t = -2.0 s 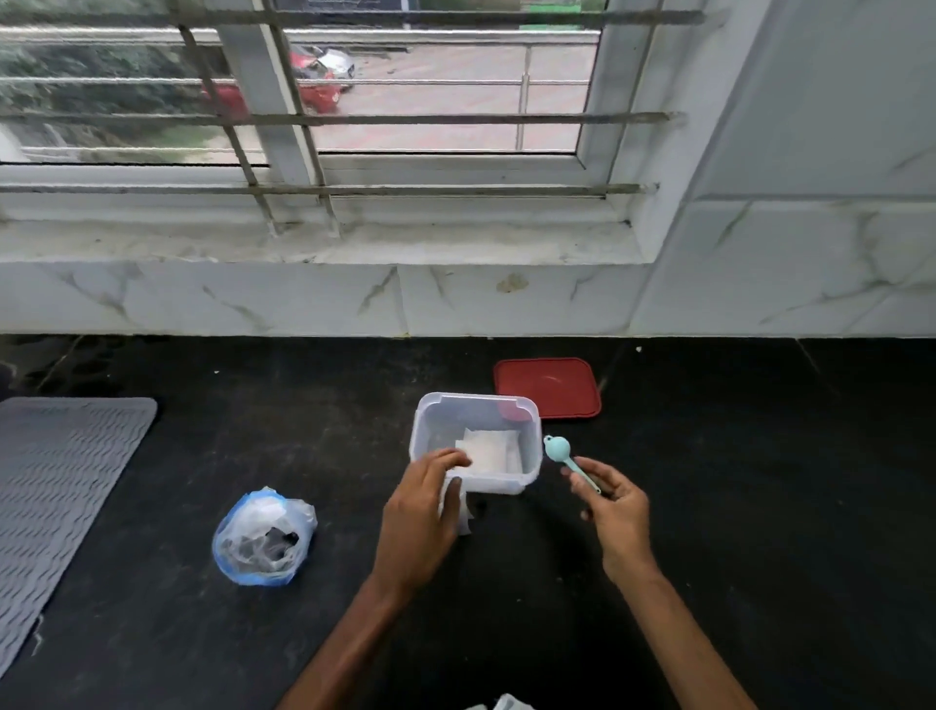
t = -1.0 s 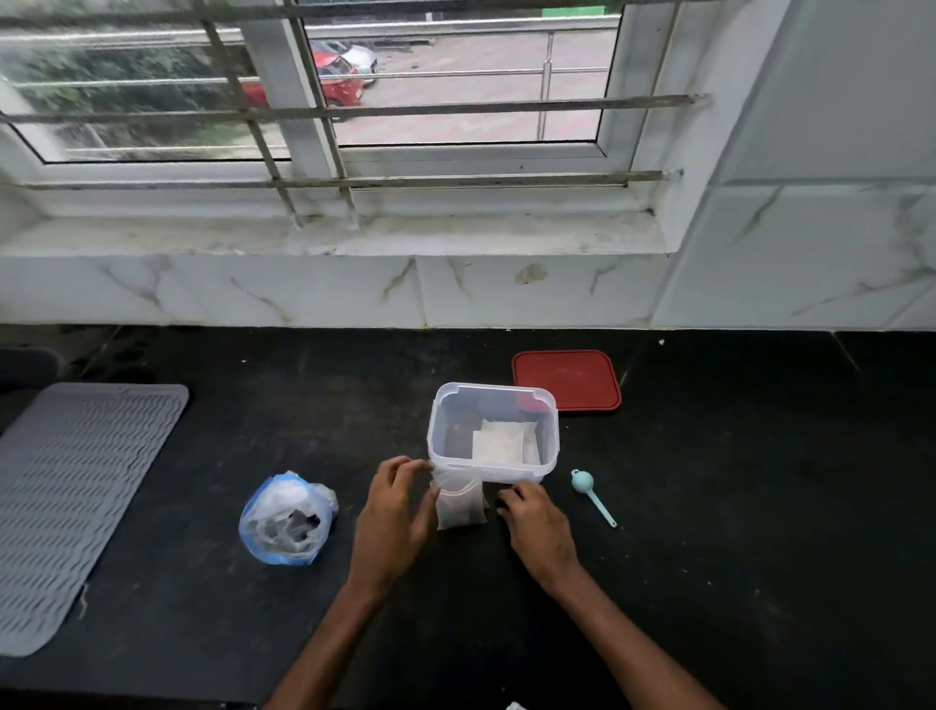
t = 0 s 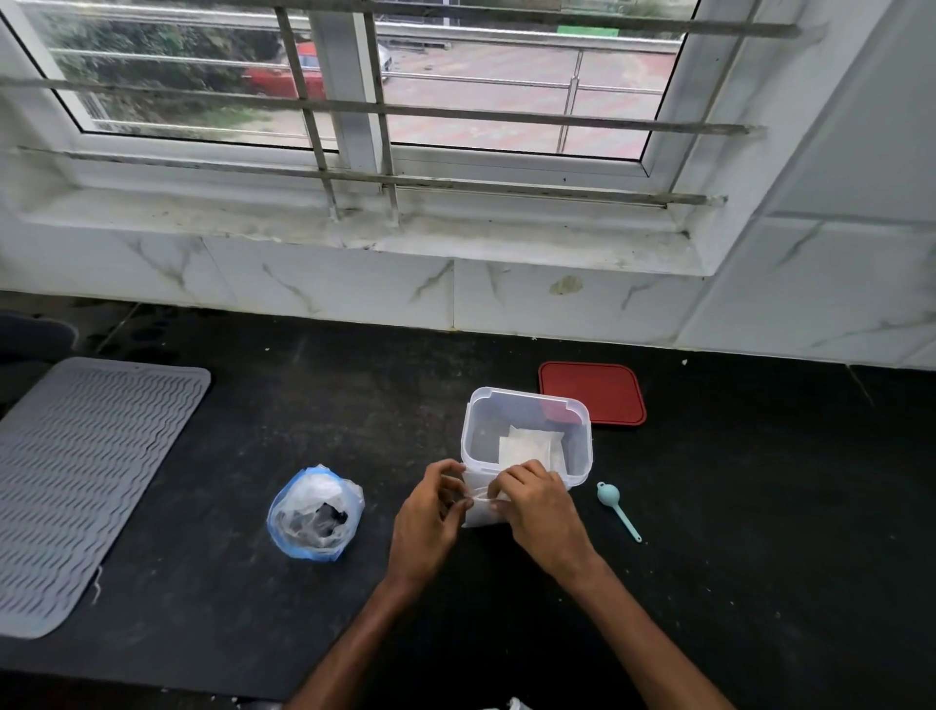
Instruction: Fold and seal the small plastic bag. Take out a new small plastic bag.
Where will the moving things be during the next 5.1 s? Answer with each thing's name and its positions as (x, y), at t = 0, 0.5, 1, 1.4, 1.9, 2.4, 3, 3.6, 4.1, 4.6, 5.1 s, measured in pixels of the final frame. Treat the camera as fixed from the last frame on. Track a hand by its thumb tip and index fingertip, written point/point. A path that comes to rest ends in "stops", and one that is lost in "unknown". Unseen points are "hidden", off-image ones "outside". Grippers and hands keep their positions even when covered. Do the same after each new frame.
left hand: (469, 507)/(466, 470) (478, 499)/(467, 470) (472, 500)/(472, 493) (477, 507)/(475, 492) (474, 500)/(470, 500) (483, 505)/(479, 498) (474, 491)/(468, 491) (477, 480)/(479, 477) (474, 481)/(470, 478) (468, 476)/(463, 475) (462, 470)/(460, 455)
right hand: (495, 510)/(490, 493) (484, 494)/(484, 489) (480, 495)/(482, 488) (503, 505)/(500, 501) (499, 503)/(504, 500) (506, 501)/(507, 496) (505, 487)/(512, 488) (497, 478)/(500, 477) (495, 478)/(497, 476) (500, 475)/(511, 483) (540, 436)/(536, 436)

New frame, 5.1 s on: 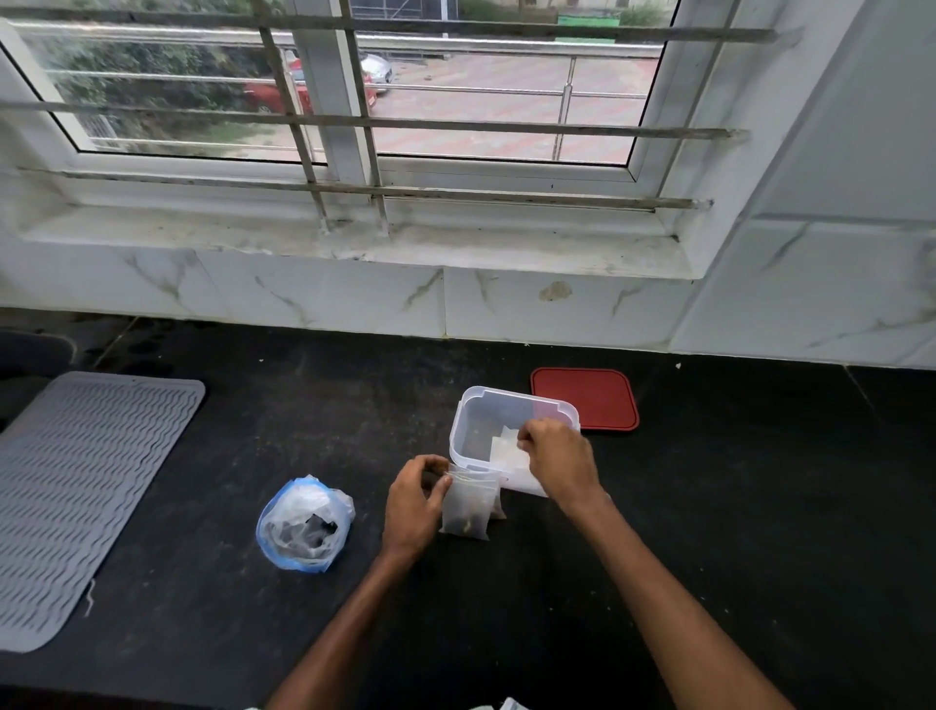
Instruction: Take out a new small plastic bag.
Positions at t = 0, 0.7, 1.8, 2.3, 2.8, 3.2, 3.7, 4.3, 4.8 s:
small clear plastic bag: (510, 451) (504, 452) (519, 411) (520, 405) (452, 424) (430, 444) (434, 458) (420, 486) (403, 514)
left hand: (450, 479)/(448, 464) (441, 473)/(435, 454) (489, 405)/(488, 405) (509, 385)/(508, 409) (438, 429)/(430, 443) (417, 447)/(417, 474) (433, 477)/(422, 455) (436, 511)/(426, 446) (411, 502)/(417, 487)
right hand: (528, 443)/(525, 443) (527, 451)/(527, 456) (547, 388)/(553, 387) (522, 414)/(525, 414) (479, 416)/(483, 410) (440, 427)/(446, 425) (448, 467)/(433, 455) (422, 487)/(440, 470) (411, 514)/(417, 497)

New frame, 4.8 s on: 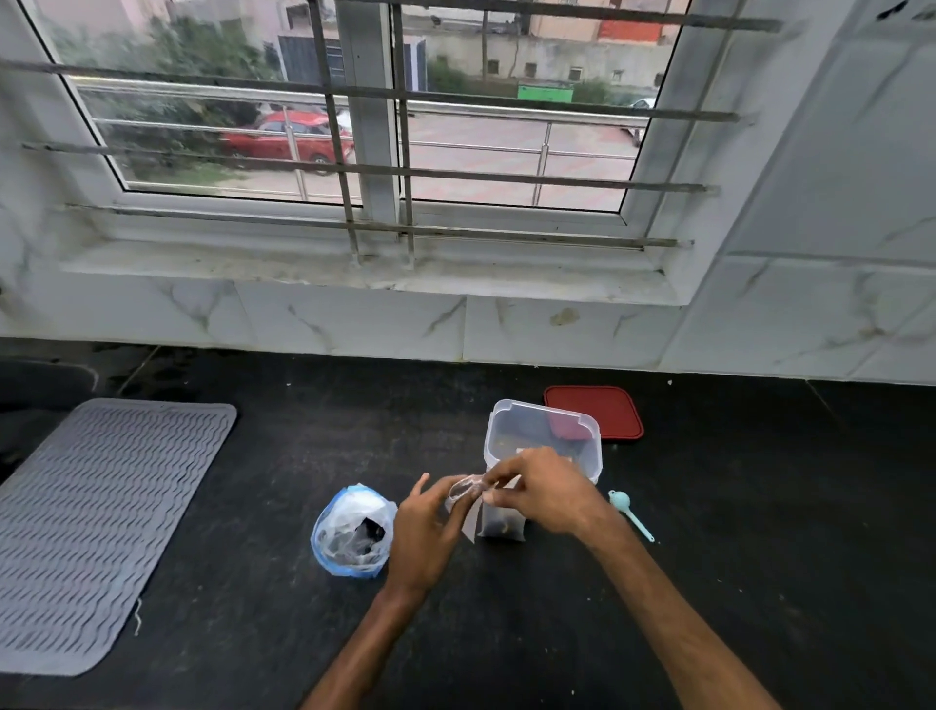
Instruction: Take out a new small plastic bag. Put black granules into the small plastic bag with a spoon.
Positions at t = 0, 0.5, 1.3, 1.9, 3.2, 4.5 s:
light blue measuring spoon: (629, 512) (629, 512) (629, 512) (626, 498) (370, 514) (351, 541)
small clear plastic bag: (468, 504) (496, 517) (512, 529) (504, 535) stops
blue and white bag of black granules: (354, 530) (354, 530) (354, 530) (354, 530) (356, 523) (339, 553)
left hand: (477, 490)/(481, 478) (514, 536)/(496, 498) (528, 519)/(471, 484) (607, 501)/(602, 472) (338, 536)/(327, 542) (332, 547)/(331, 537)
right hand: (481, 499)/(480, 487) (522, 524)/(510, 519) (542, 496)/(514, 487) (628, 488)/(639, 475) (390, 519)/(381, 510) (358, 540)/(367, 542)

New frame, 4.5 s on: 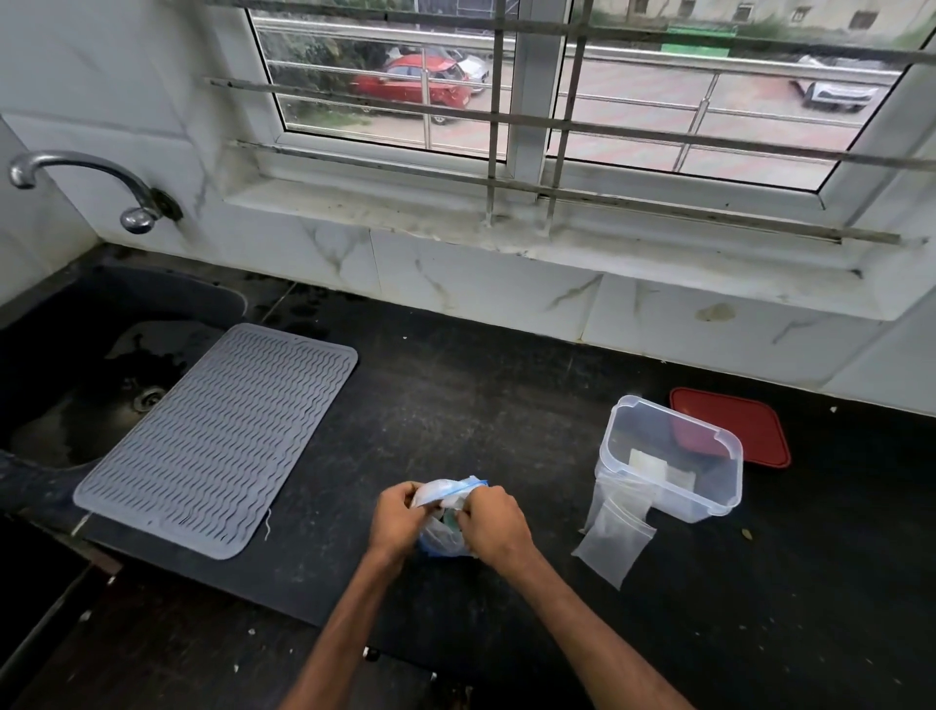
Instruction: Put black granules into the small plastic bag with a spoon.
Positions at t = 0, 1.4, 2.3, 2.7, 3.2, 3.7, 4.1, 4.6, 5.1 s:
light blue measuring spoon: (455, 507) (462, 509) (466, 522) (464, 521) (467, 527) (470, 525) (479, 520) (532, 517) (697, 510)
small clear plastic bag: (613, 543) (613, 543) (613, 543) (613, 543) (613, 543) (613, 543) (613, 543) (613, 543) (634, 534)
blue and white bag of black granules: (443, 515) (447, 503) (449, 518) (449, 517) (452, 520) (455, 517) (461, 510) (470, 514) (470, 514)
left hand: (438, 508)/(438, 499) (451, 514)/(420, 500) (453, 525)/(420, 501) (448, 515)/(415, 505) (451, 534)/(424, 509) (444, 509)/(421, 501) (447, 509)/(427, 500) (463, 484)/(433, 456) (683, 568)/(609, 499)
right hand: (463, 507)/(470, 511) (472, 503)/(480, 507) (468, 522)/(471, 541) (471, 517)/(473, 530) (470, 527)/(474, 541) (479, 525)/(479, 539) (487, 517)/(486, 530) (543, 513)/(538, 523) (712, 515)/(703, 517)

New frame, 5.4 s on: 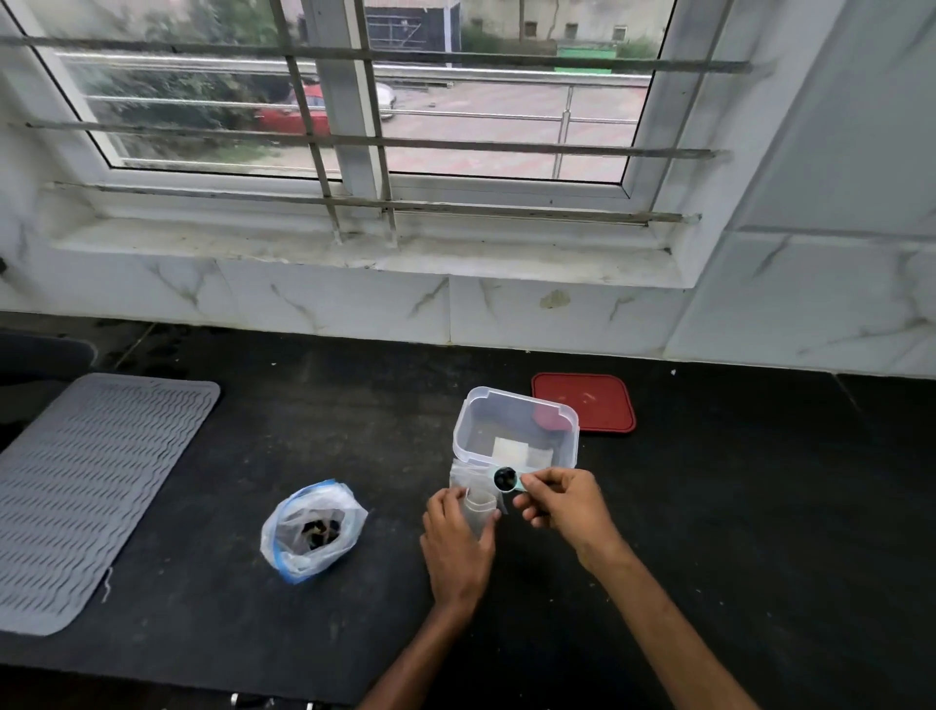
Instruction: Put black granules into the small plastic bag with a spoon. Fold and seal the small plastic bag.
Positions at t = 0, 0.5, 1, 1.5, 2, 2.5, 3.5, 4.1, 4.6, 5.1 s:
light blue measuring spoon: (513, 482) (486, 488) (503, 493) (504, 489) (501, 507) (504, 504) (522, 495) (592, 500) (531, 490) (484, 492)
small clear plastic bag: (480, 511) (480, 510) (487, 517) (487, 514) (488, 526) (489, 527) (492, 538) (484, 535) stops
left hand: (497, 516)/(467, 493) (501, 505)/(477, 475) (508, 516)/(481, 482) (509, 518)/(483, 484) (505, 519)/(482, 485) (506, 520)/(476, 488) (484, 530)/(476, 493) (437, 519)/(422, 487) (476, 525)/(464, 486) (460, 512)/(462, 509)
right hand: (526, 481)/(521, 490) (494, 491)/(488, 485) (504, 493)/(507, 487) (512, 487)/(516, 490) (505, 511)/(507, 506) (509, 498)/(511, 503) (533, 501)/(528, 499) (605, 519)/(597, 494) (511, 504)/(522, 499) (478, 503)/(483, 508)

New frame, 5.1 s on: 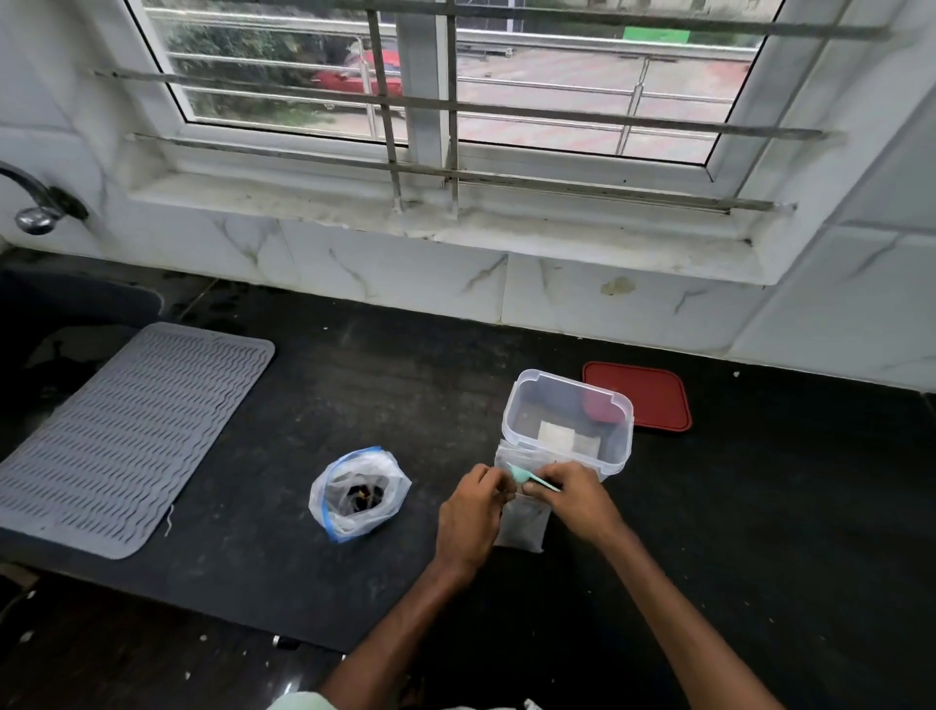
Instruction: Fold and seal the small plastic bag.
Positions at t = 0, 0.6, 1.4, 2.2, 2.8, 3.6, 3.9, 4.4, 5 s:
light blue measuring spoon: (531, 477) (559, 445) (532, 472) (508, 477) (511, 467) (366, 492) (355, 488) (361, 489) (377, 488)
small clear plastic bag: (524, 517) (518, 505) (502, 501) stops
left hand: (506, 494)/(508, 492) (500, 486)/(506, 479) (486, 492)/(486, 476) (487, 489)/(475, 463) (478, 486)/(487, 480) (335, 497)/(288, 505) (339, 505)/(328, 514) (344, 517)/(328, 507) (362, 498)/(348, 481)
right hand: (524, 487)/(529, 493) (554, 449)/(547, 477) (507, 495)/(516, 473) (494, 485)/(502, 471) (496, 479)/(504, 469) (379, 493)/(380, 491) (371, 490)/(375, 493) (374, 494)/(377, 500) (385, 492)/(380, 502)

